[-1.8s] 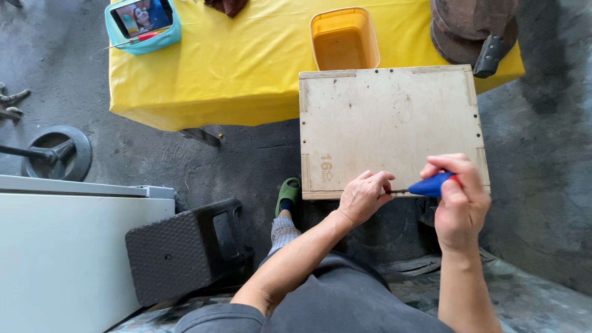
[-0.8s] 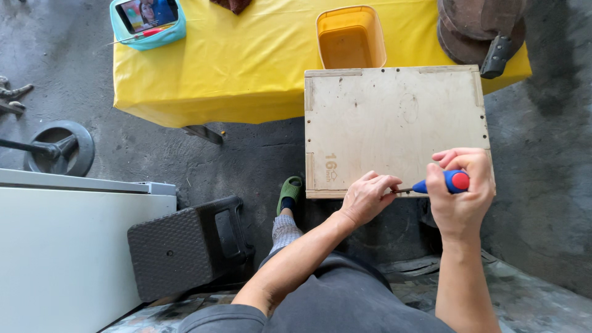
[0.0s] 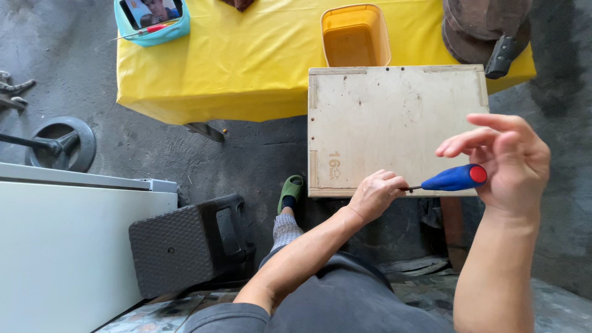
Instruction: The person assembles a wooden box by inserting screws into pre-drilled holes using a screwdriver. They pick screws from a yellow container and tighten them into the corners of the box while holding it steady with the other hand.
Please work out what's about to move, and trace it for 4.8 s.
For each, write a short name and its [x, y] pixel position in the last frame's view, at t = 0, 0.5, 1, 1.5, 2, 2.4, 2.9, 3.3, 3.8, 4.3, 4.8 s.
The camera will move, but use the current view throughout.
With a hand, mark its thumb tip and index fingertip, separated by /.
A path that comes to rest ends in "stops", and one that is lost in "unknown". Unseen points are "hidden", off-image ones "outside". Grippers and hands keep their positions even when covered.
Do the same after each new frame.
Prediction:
blue and red screwdriver: [445, 181] [436, 180] [438, 177] [433, 169] [432, 173] [429, 173] [430, 170] [433, 174] [431, 179] [430, 172] [426, 170]
left hand: [404, 193]/[403, 188] [394, 185]/[387, 168] [375, 160]/[369, 157] [370, 160]/[369, 157] stops
right hand: [508, 140]/[470, 128] [475, 139]/[453, 148] [451, 186]/[447, 170] [427, 149]/[430, 146] [443, 179]/[436, 155] [417, 169]/[423, 164] [428, 164]/[430, 150] [442, 173]/[445, 168] [457, 142]/[444, 152] [423, 163]/[407, 156] [422, 170]/[406, 157]

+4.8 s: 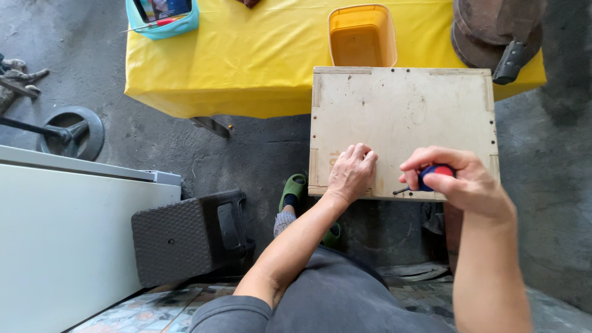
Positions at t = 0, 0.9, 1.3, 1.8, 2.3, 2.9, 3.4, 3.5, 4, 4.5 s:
blue and red screwdriver: [429, 179] [431, 179] [431, 180] [437, 178] [433, 183] [428, 165] [427, 178] [442, 191] [452, 194] [427, 188]
right hand: [426, 178]/[409, 164] [439, 180]/[416, 167] [455, 146]/[449, 146] [440, 189]/[416, 176] [461, 153]/[449, 159] [413, 154]/[409, 150] [428, 166]/[418, 157] [446, 179]/[422, 161] [516, 189]/[433, 173] [458, 174]/[435, 168]

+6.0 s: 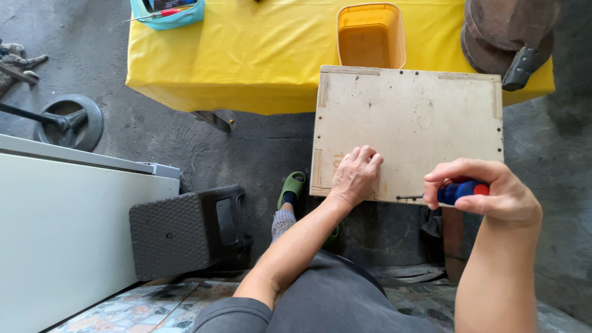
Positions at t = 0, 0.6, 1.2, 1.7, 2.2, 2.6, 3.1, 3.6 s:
blue and red screwdriver: [449, 193] [439, 192] [439, 184] [443, 188] stops
right hand: [458, 202]/[434, 178] [468, 160]/[465, 166] [441, 173]/[438, 170] [447, 183]/[434, 162] [451, 167]/[448, 164] [457, 166]/[449, 161] [448, 177]/[446, 170] [462, 159]/[462, 163]

